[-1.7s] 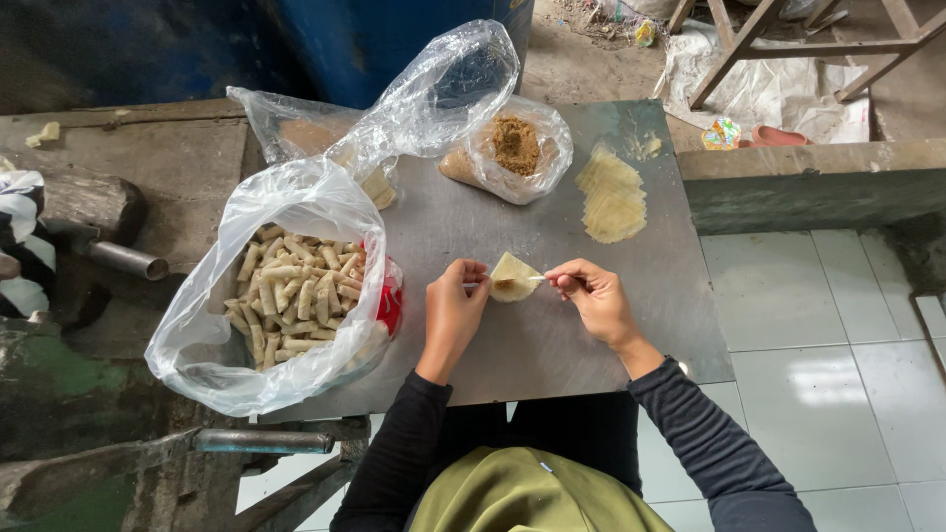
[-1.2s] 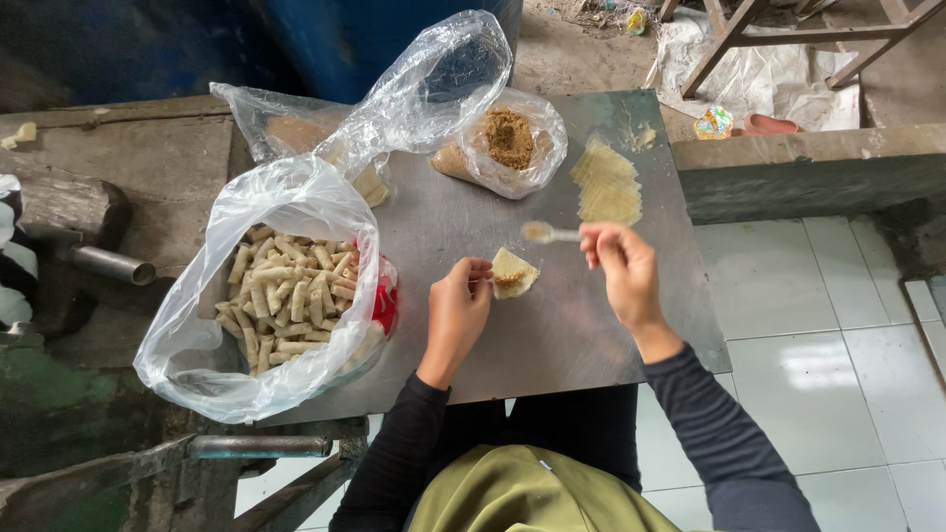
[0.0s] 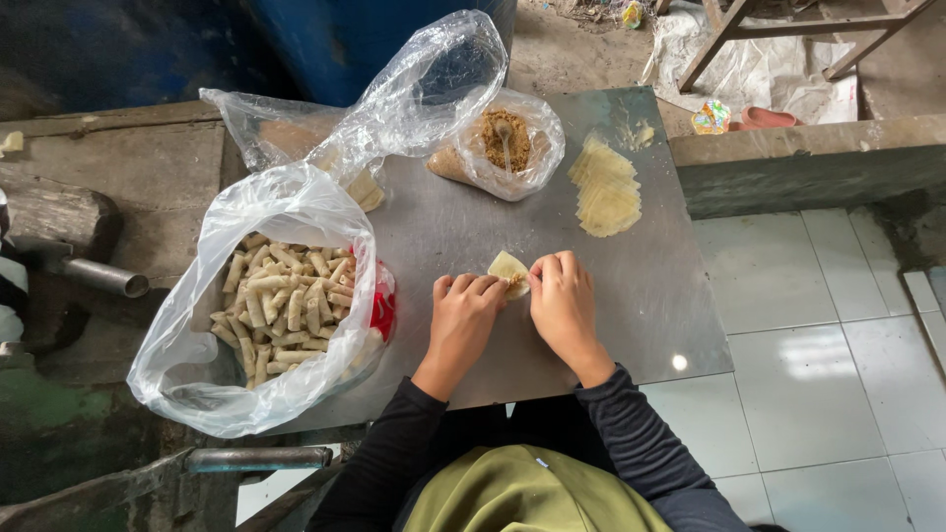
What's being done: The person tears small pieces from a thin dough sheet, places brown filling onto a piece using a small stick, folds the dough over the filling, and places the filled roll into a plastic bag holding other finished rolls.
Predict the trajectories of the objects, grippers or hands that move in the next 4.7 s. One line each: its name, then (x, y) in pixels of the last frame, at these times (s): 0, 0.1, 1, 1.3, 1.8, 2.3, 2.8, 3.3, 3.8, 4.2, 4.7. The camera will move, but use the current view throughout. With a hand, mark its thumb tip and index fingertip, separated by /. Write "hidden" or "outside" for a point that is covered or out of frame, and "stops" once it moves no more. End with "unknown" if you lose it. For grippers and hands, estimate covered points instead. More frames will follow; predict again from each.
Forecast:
thin dough wrapper piece: (508, 275) (507, 273) (504, 265) (501, 264) (501, 260) (503, 258) (502, 255) (498, 236) (483, 229) hidden hidden
left hand: (502, 301)/(504, 281) (500, 301)/(503, 280) (495, 273)/(493, 276) (495, 277)/(495, 279) (499, 269)/(486, 268) (494, 266)/(493, 266) (494, 260)/(491, 260) (488, 217)/(477, 214) (482, 240)/(469, 240) (264, 294)/(207, 296) (496, 285)/(475, 278)
right hand: (531, 275)/(536, 272) (526, 273)/(532, 271) (508, 274)/(512, 269) (509, 272)/(510, 267) (508, 266)/(518, 261) (513, 260)/(515, 262) (510, 257)/(511, 255) (499, 210)/(508, 209) (603, 229)/(606, 215) (596, 215)/(599, 213) (543, 226)/(543, 213)

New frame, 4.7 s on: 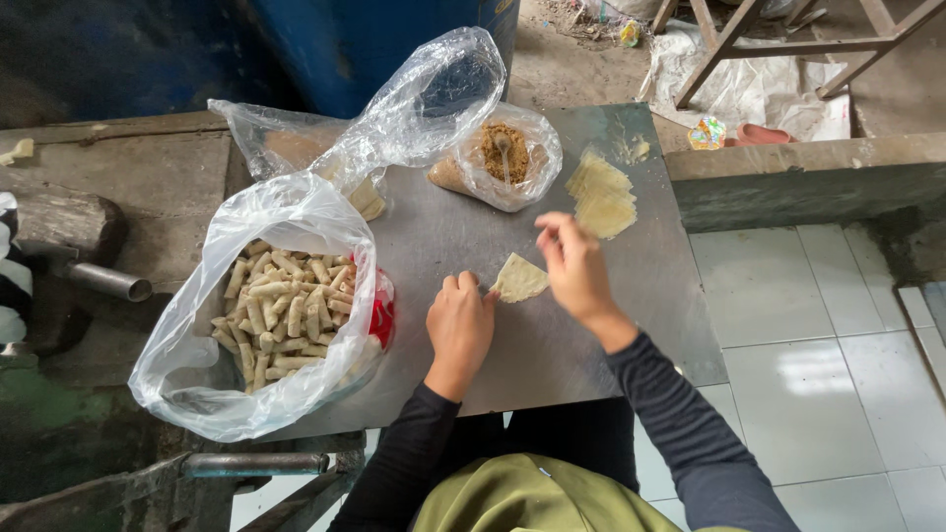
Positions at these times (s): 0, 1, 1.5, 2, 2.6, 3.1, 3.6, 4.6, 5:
small clear plastic spoon: (504, 158) (524, 137) (540, 148) (550, 260) (533, 295) (555, 179) (502, 162) stops
left hand: (494, 295)/(473, 288) (509, 283)/(502, 275) (497, 287)/(494, 279) (496, 284)/(489, 277) (496, 283)/(489, 275) (501, 284)/(499, 274) (512, 288)/(507, 288) (504, 296)/(508, 288) (502, 283)/(505, 278)
right hand: (541, 237)/(541, 225) (541, 119)/(537, 123) (580, 126)/(564, 137) (594, 241)/(578, 250) (561, 319)/(546, 307) (586, 194)/(576, 186) (543, 265)/(554, 253) (522, 295)/(514, 278) (521, 279)/(516, 274)

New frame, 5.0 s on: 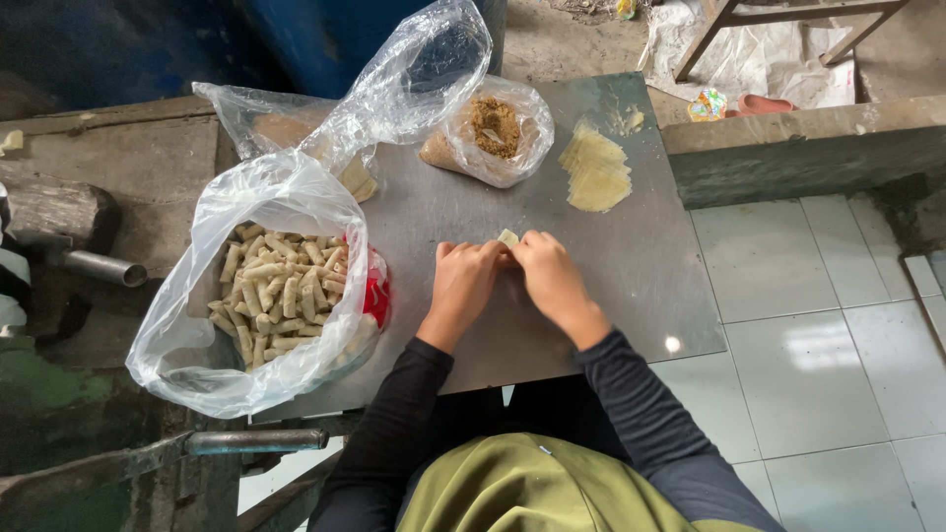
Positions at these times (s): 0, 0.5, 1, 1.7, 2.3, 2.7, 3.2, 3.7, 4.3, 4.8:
small clear plastic spoon: (494, 137) (494, 137) (494, 137) (494, 137) (494, 137) (494, 137) (494, 137) (494, 137) (512, 123) (533, 125)
thin dough wrapper piece: (507, 242) (505, 244) (505, 240) (507, 237) (502, 219) (355, 229) hidden hidden hidden hidden
thin dough wrapper piece: hidden hidden hidden hidden hidden hidden (543, 217) (516, 261) stops
left hand: (498, 261)/(501, 257) (496, 262)/(497, 260) (500, 249)/(500, 248) (500, 246)/(501, 245) (495, 207)/(491, 199) (349, 240)/(340, 243) (477, 246)/(474, 234) (494, 257)/(483, 245) (492, 269)/(486, 249) (486, 266)/(480, 245)
right hand: (517, 257)/(513, 253) (515, 257)/(515, 252) (514, 247)/(520, 241) (511, 246)/(515, 239) (551, 171)/(556, 168) (578, 204)/(583, 200) (545, 215)/(547, 214) (507, 158)/(520, 121) (524, 110)/(524, 114) (574, 109)/(557, 120)

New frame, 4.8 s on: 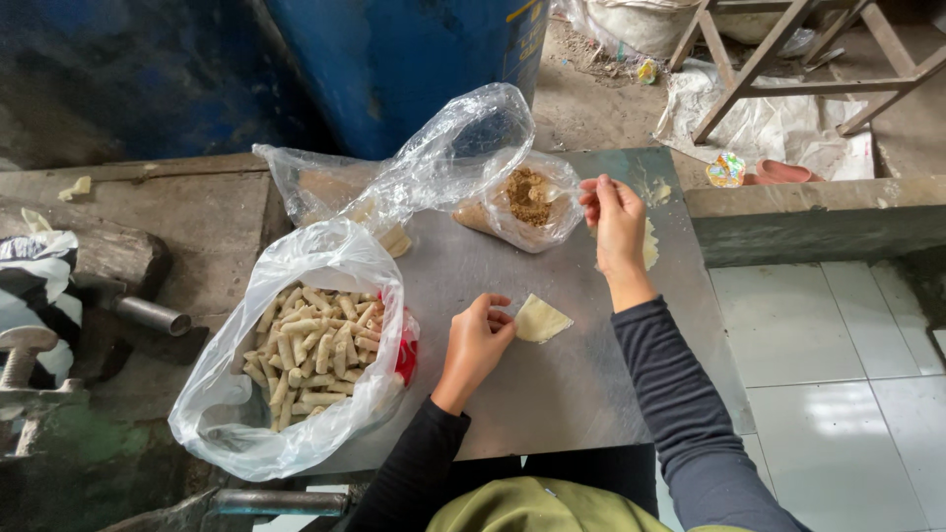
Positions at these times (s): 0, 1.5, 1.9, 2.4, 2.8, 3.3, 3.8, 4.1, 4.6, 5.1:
small clear plastic spoon: (563, 191) (551, 320) (538, 196) (534, 206) stops
thin dough wrapper piece: (540, 319) (536, 316) (541, 316) (541, 316) (537, 313) (540, 315) (533, 313) (533, 309) (527, 311) (529, 295)
left hand: (510, 323)/(505, 301) (506, 310)/(505, 296) (513, 323)/(516, 301) (528, 327)/(528, 316) (529, 333)/(528, 327) (528, 340)/(528, 328) (527, 335)/(525, 331) (524, 330)/(521, 328) (516, 307)/(520, 306) (523, 298)/(512, 295)
right hand: (603, 177)/(585, 186) (578, 318)/(567, 315) (550, 209)/(545, 184) (564, 320)/(570, 312) (560, 320)/(567, 313) (564, 321)/(568, 315) (540, 333)/(542, 316) (535, 341)/(534, 323) (534, 301)/(538, 296) (535, 298)/(546, 295)

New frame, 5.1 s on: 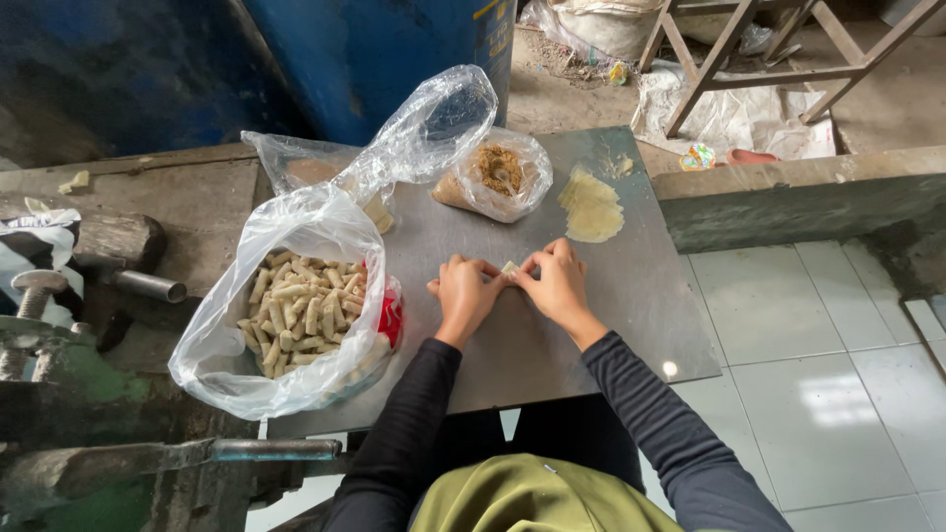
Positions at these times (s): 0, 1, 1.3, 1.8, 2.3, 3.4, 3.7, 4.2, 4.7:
small clear plastic spoon: (504, 180) (504, 180) (504, 180) (504, 180) (504, 180) (519, 169) (543, 177) (532, 278) (545, 282)
thin dough wrapper piece: (510, 273) (507, 260) (466, 246) hidden hidden hidden hidden hidden hidden
thin dough wrapper piece: hidden hidden hidden (606, 205) (515, 284) stops
left hand: (504, 277)/(494, 274) (502, 245)/(496, 240) (466, 253)/(456, 255) (384, 271)/(379, 254) (492, 284)/(484, 275) (491, 290)/(483, 273) stops
right hand: (516, 276)/(526, 273) (543, 209)/(551, 209) (577, 246)/(582, 234) (620, 190)/(623, 192) (535, 233)/(535, 225) (538, 157)/(529, 164) (575, 168)/(565, 170) (558, 275)/(549, 272) (576, 292)/(566, 286)

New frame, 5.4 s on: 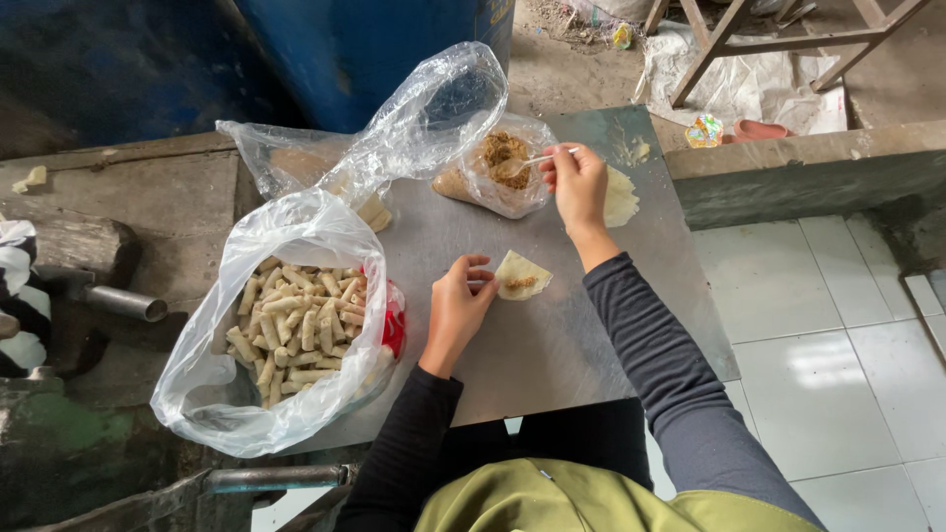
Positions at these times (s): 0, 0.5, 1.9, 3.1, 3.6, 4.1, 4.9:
small clear plastic spoon: (534, 161) (538, 257) (508, 164) stops
thin dough wrapper piece: (520, 276) (519, 277) (523, 276) (515, 267) (508, 256) stops
left hand: (494, 282)/(485, 260) (490, 282)/(481, 259) (511, 281)/(506, 269) (503, 260)/(503, 261) (505, 265)/(496, 261) (499, 256)/(496, 251) (498, 242)/(483, 229)
right hand: (557, 145)/(545, 151) (570, 244)/(557, 247) (544, 281)/(550, 271) (522, 255)/(523, 253) (518, 258)/(525, 254) (516, 253)/(522, 250) (513, 236)/(524, 228)

